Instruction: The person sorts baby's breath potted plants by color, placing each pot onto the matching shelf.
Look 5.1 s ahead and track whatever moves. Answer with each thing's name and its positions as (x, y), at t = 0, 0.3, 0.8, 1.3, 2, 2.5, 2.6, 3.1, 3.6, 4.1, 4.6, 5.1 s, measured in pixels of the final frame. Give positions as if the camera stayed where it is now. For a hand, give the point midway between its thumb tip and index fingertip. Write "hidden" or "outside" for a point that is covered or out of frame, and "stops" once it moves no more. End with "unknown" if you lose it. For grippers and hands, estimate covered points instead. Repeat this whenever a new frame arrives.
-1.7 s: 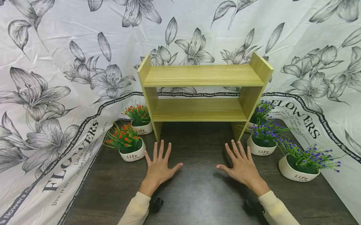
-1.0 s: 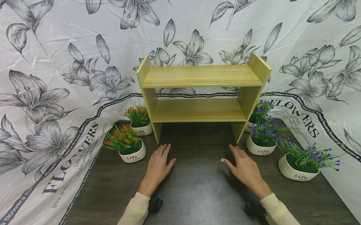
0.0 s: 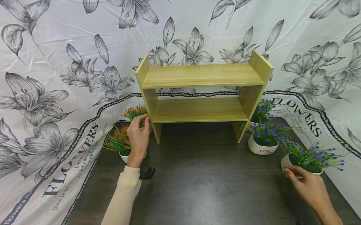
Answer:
purple flowers in white pot: (305, 164) (305, 164) (305, 164) (304, 164) (304, 166) (302, 164) (303, 164) (310, 161) (310, 151) (306, 143) (298, 133) (276, 124)
left hand: (146, 117) (145, 111) (147, 107) stops
right hand: (284, 169) (301, 175) (329, 174) (309, 162) (300, 164) (299, 164) (302, 163) (307, 161) (307, 156) (305, 149) (295, 141) (275, 132)

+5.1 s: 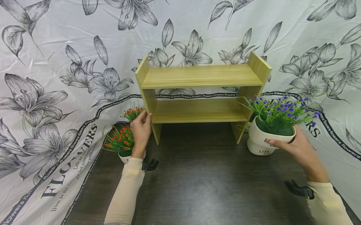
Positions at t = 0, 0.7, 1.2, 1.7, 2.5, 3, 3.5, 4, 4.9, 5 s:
purple flowers in white pot: (275, 124) (243, 116) (220, 112) (206, 111) (188, 109) (180, 106) (174, 105) (170, 105) (165, 103) (165, 103)
right hand: (274, 133) (243, 123) (221, 118) (207, 116) (188, 112) (179, 108) (174, 106) (170, 104) (167, 102) (167, 102)

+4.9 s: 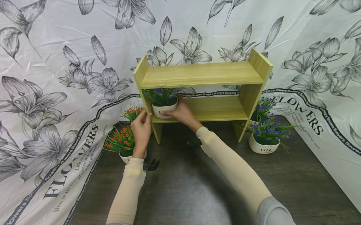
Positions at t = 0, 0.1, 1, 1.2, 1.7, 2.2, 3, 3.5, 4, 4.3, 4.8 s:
right hand: (167, 101) (167, 101) (183, 104) (192, 109) (215, 119) (246, 126) (289, 140) (297, 142) unknown

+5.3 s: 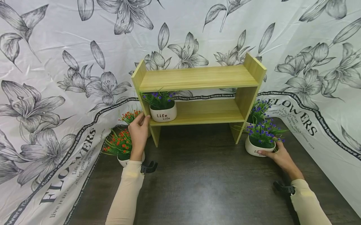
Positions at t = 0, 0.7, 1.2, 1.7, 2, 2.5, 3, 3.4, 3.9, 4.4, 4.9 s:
purple flowers in white pot: (261, 141) (262, 142) (261, 140) (260, 138) (258, 135) (252, 130) (243, 126) (231, 122) (220, 118) (209, 114) (202, 111)
right hand: (264, 144) (259, 145) (259, 144) (258, 143) (256, 140) (250, 137) (240, 132) (230, 129) (219, 123) (208, 119) (201, 115)

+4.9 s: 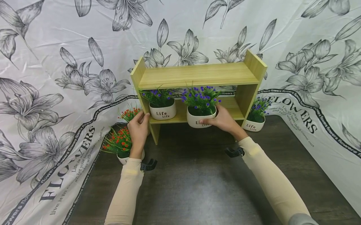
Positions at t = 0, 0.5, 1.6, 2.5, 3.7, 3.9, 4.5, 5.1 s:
purple flowers in white pot: (201, 109) (197, 105) (193, 103) stops
right hand: (201, 113) (197, 108) (194, 101) (206, 100) (254, 113) (264, 114) (274, 115) (264, 118)

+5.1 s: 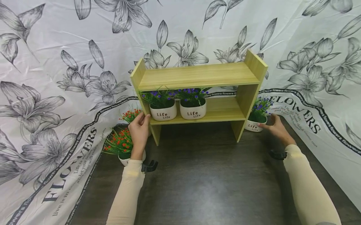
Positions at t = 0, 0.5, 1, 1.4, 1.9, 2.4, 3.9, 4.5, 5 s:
purple flowers in white pot: (257, 116) (257, 116) (258, 119) (259, 120) (261, 119) (266, 116) (279, 110) (281, 110) (274, 112)
right hand: (266, 118) (261, 120) (259, 123) (260, 123) (262, 122) (267, 120) (278, 115) (280, 117) (273, 121)

